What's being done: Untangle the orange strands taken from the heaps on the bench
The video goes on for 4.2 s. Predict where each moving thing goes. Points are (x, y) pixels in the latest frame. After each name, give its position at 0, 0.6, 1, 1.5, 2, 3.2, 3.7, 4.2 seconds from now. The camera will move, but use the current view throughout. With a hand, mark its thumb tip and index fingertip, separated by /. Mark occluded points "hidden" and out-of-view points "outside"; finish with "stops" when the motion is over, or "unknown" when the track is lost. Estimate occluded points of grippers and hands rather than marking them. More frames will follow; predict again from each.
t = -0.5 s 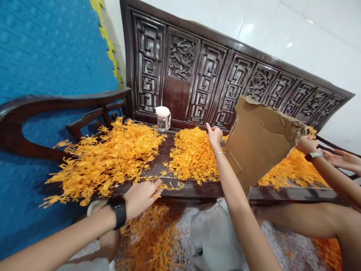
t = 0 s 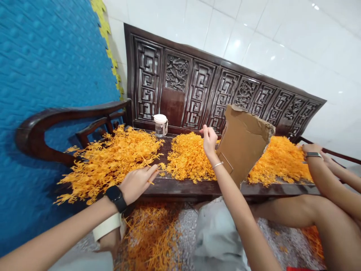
sparse orange plastic strand: (156, 175) (158, 174) (173, 180) (168, 168) (162, 159) (160, 169) (160, 165) (140, 197)
left hand: (156, 173)/(156, 172) (155, 178)/(160, 173) (168, 184)/(175, 180) (181, 183)/(176, 183) (178, 167)/(174, 167) (156, 174)/(154, 177) (162, 177)/(165, 177) (124, 149)/(154, 144)
right hand: (205, 129)/(201, 134) (173, 177)/(164, 168) (186, 183)/(185, 180) (186, 161)/(187, 162) (185, 144)/(184, 147) (192, 168)/(192, 168) (189, 175)/(188, 174) (175, 159)/(170, 159)

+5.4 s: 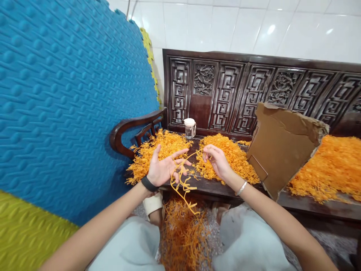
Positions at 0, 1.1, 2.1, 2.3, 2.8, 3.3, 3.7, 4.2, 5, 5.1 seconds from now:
sparse orange plastic strand: (182, 183) (186, 171) (187, 205) (178, 214) (167, 208) hidden hidden hidden hidden hidden
left hand: (163, 145)/(190, 150) (179, 166)/(184, 177) (175, 183)/(165, 190) (176, 188)/(165, 195) (174, 192)/(170, 196) (167, 172)/(165, 155) (169, 171)/(169, 156) (160, 168)/(160, 151) (155, 159)/(161, 147) (154, 159)/(159, 147)
right hand: (205, 150)/(206, 153) (220, 143)/(222, 149) (199, 179)/(197, 173) (209, 209)/(206, 211) (187, 184)/(187, 180) (177, 154)/(166, 142) (169, 150)/(164, 143) (161, 148)/(160, 149) (154, 122)/(152, 124) (159, 116)/(155, 116)

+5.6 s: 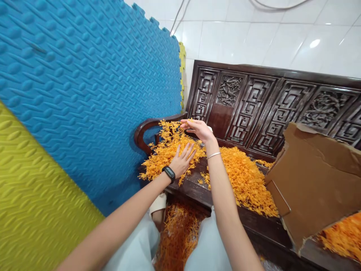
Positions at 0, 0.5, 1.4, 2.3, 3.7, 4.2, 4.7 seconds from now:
leafy orange plastic strand: (171, 131) (174, 139) (180, 118) (187, 122) (193, 138) (197, 189) (209, 188)
left hand: (188, 161)/(197, 150) (187, 154)/(194, 142) (192, 160)/(195, 152) (188, 164)/(195, 153) (197, 156)/(207, 158) (188, 148)/(208, 160) (217, 184)/(219, 172)
right hand: (188, 121)/(182, 122) (182, 132)/(174, 132) (204, 109)/(196, 104) (211, 106)/(205, 97) (196, 116)/(193, 114) (227, 153)/(215, 154) (230, 171)/(222, 167)

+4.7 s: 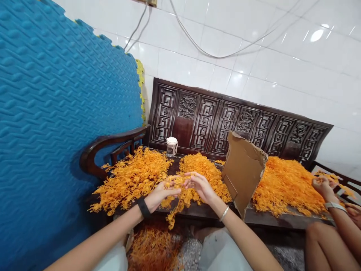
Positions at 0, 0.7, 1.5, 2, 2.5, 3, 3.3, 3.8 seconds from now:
leafy orange plastic strand: (177, 196) (171, 209) (169, 222) (170, 218) (156, 220) (158, 210) (155, 216) (144, 222)
left hand: (182, 190)/(183, 180) (178, 186)/(179, 186) (180, 186)/(178, 192) (176, 183)/(177, 187) (167, 188)/(168, 187) (171, 182)/(171, 183) (170, 189)/(170, 189) (159, 196)/(159, 195)
right hand: (192, 177)/(186, 175) (181, 185)/(179, 187) (182, 185)/(181, 185) (179, 185)/(180, 183) (171, 193)/(170, 190) (173, 186)/(174, 181) (175, 191)/(175, 188) (165, 191)/(165, 188)

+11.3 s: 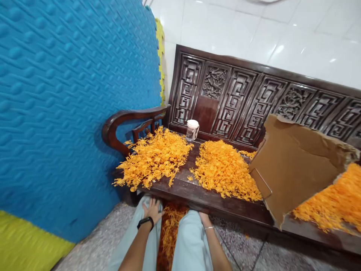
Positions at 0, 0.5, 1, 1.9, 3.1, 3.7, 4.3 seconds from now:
leafy orange plastic strand: hidden hidden hidden outside hidden (189, 251) (187, 270)
left hand: (161, 213)/(159, 201) (157, 214)/(156, 199) (154, 220)/(156, 201) (158, 229)/(159, 212) outside (205, 239)/(202, 239) (195, 242)/(191, 232)

